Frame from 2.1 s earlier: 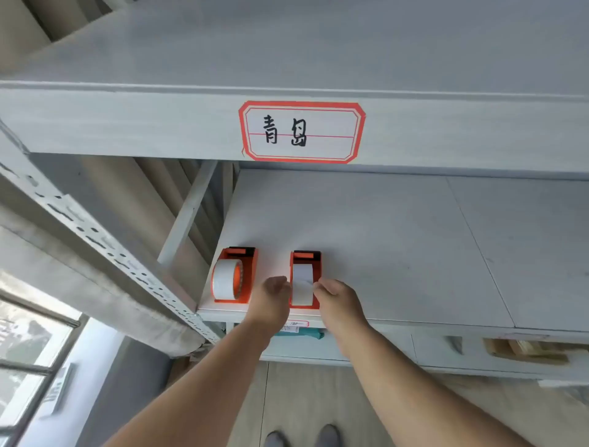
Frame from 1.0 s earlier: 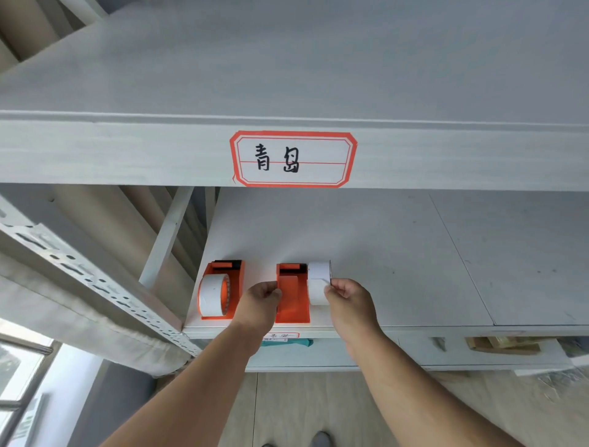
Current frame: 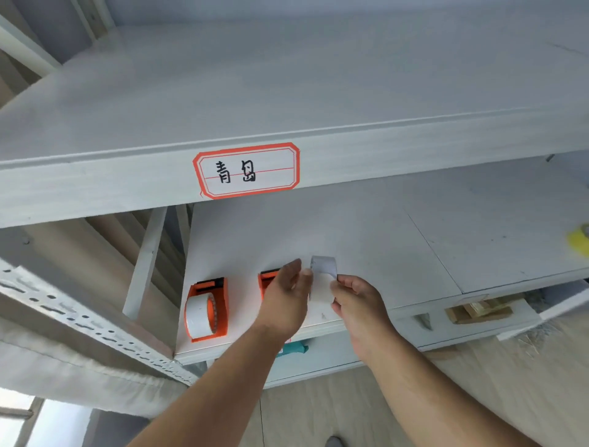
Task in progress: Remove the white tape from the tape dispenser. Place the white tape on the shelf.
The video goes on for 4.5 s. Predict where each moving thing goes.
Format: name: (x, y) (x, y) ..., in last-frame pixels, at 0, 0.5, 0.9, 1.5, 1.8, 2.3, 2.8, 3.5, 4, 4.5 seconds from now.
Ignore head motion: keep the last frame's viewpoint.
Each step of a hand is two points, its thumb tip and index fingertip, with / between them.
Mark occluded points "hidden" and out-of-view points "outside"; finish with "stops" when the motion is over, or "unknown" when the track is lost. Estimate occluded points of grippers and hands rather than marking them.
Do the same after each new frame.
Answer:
white tape roll: (323, 278) (493, 318) outside outside outside outside outside outside outside outside
left hand: (306, 268)/(303, 259) (494, 328)/(503, 325) outside outside outside outside outside outside outside outside
right hand: (332, 284)/(330, 281) (497, 333)/(498, 323) outside outside outside outside outside outside outside outside

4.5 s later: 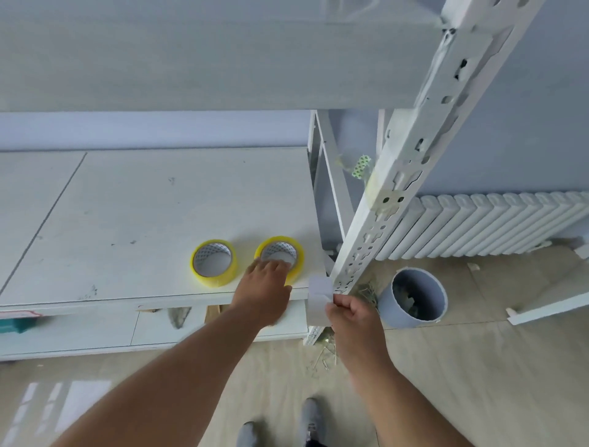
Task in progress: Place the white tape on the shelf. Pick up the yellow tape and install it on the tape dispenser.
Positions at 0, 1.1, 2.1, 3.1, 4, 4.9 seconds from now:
white tape roll: (320, 300) (287, 258) hidden hidden hidden hidden
yellow tape roll: (279, 258) (222, 268) outside outside outside outside
left hand: (289, 283)/(287, 262) (228, 277)/(228, 274) outside outside unknown
right hand: (328, 306)/(325, 300) (307, 290)/(293, 285) outside outside unknown

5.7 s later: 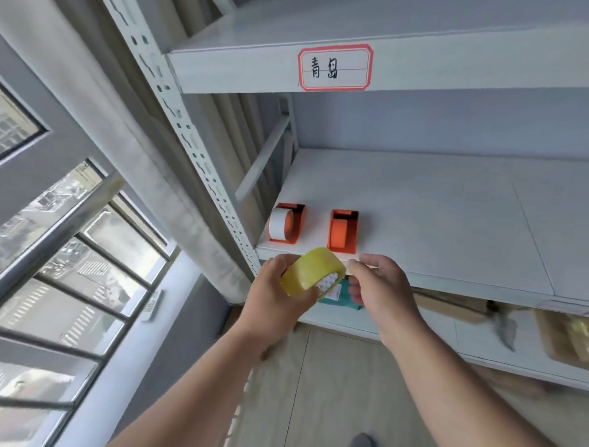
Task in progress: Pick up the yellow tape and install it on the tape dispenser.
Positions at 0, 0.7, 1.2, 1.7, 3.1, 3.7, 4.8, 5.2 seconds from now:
yellow tape roll: (314, 274) (340, 238) (346, 228) (351, 231) (345, 224) (340, 232) (337, 234) (336, 236)
left hand: (317, 290)/(306, 266) (326, 230)/(323, 227) (340, 226)/(347, 227) (344, 199)/(353, 204) (326, 214)/(338, 221) (326, 222)/(336, 227) (340, 225)/(337, 232) (339, 230)/(336, 235)
right hand: (348, 259)/(355, 255) (341, 231)/(351, 226) (363, 224)/(361, 224) (357, 211)/(352, 229) (349, 215)/(342, 224) (349, 213)/(345, 226) (346, 217)/(348, 223) (344, 213)/(343, 220)

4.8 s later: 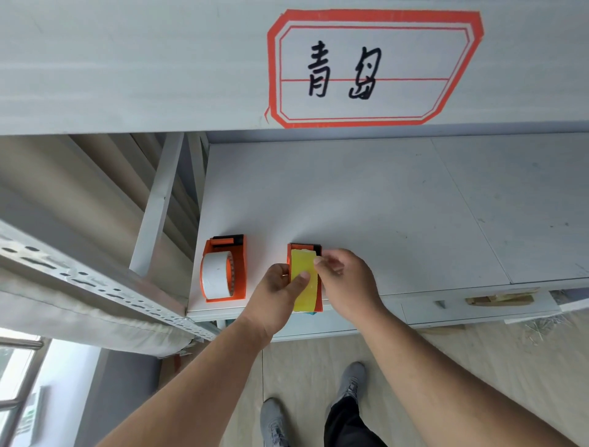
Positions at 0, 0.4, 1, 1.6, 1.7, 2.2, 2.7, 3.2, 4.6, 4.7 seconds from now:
yellow tape roll: (304, 280) (303, 282) (302, 289) (304, 291) (305, 292) (305, 293) (309, 292) (307, 293) (297, 303) (298, 309)
left hand: (308, 269)/(301, 273) (306, 275)/(301, 278) (313, 279)/(301, 275) (310, 258)/(297, 269) (311, 259)/(298, 270) (316, 266)/(300, 272) (323, 274)/(304, 273) (321, 274)/(317, 286) (310, 278)/(303, 294) (311, 284)/(304, 300)
right hand: (313, 257)/(313, 259) (305, 247)/(305, 256) (318, 248)/(319, 254) (331, 260)/(325, 267) (333, 261)/(328, 270) (332, 253)/(331, 265) (332, 242)/(333, 253) (321, 236)/(322, 241) (323, 211)/(327, 213) (328, 205)/(332, 206)

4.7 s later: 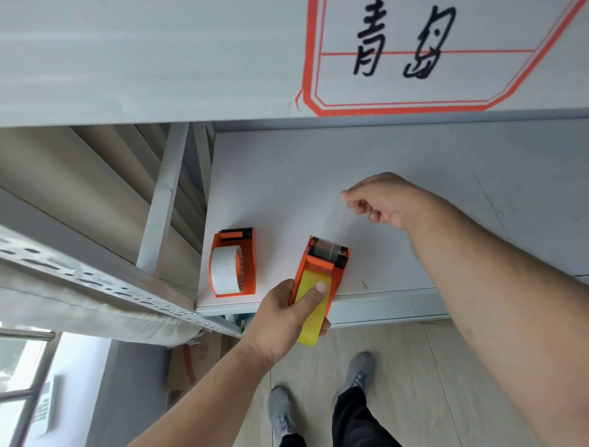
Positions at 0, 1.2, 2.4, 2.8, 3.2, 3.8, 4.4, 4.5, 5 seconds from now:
yellow tape roll: (311, 307) (318, 269) (300, 254) (307, 257) (308, 260) (319, 263) stops
orange tape dispenser: (319, 282) (343, 260) (308, 248) (310, 250) (310, 253) (320, 255) (325, 251) (324, 252) (322, 256)
left hand: (326, 282)/(317, 298) (310, 213)/(338, 238) (299, 211)/(320, 229) (315, 230)/(320, 232) (314, 231)/(321, 242) (324, 244)/(328, 255) (329, 244)/(331, 254) (327, 246)/(329, 255) (325, 244)/(321, 258)
right hand: (341, 197)/(346, 199) (329, 263)/(315, 266) (318, 272)/(313, 265) (312, 275)/(309, 271) (315, 291)/(308, 284) (325, 295)/(314, 289) stops

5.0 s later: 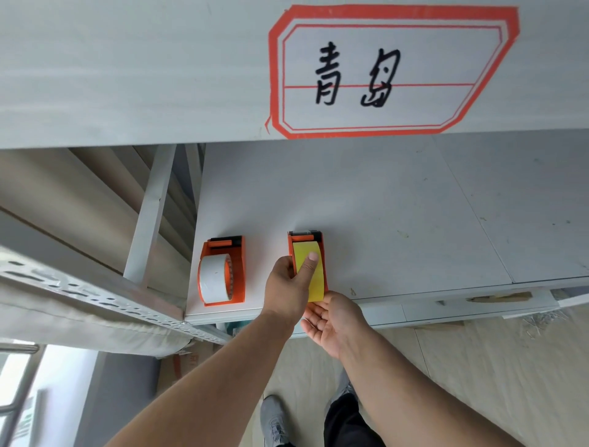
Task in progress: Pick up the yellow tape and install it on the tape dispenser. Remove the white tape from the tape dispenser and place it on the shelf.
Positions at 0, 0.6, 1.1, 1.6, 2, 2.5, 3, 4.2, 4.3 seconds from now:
white tape roll: (215, 278) (215, 278) (214, 279) (217, 273) (242, 260) (242, 261) (235, 261) outside outside
left hand: (313, 251)/(309, 265) (233, 287)/(218, 278) (190, 280)/(204, 291) (192, 277)/(204, 264) (190, 273)/(206, 275) (194, 281)/(210, 272) (197, 256)/(204, 248) outside outside
right hand: (315, 300)/(305, 296) (300, 331)/(292, 341) (225, 284)/(215, 285) (220, 273)/(218, 267) (246, 259)/(245, 253) (247, 258)/(244, 252) (246, 260)/(239, 256) outside outside

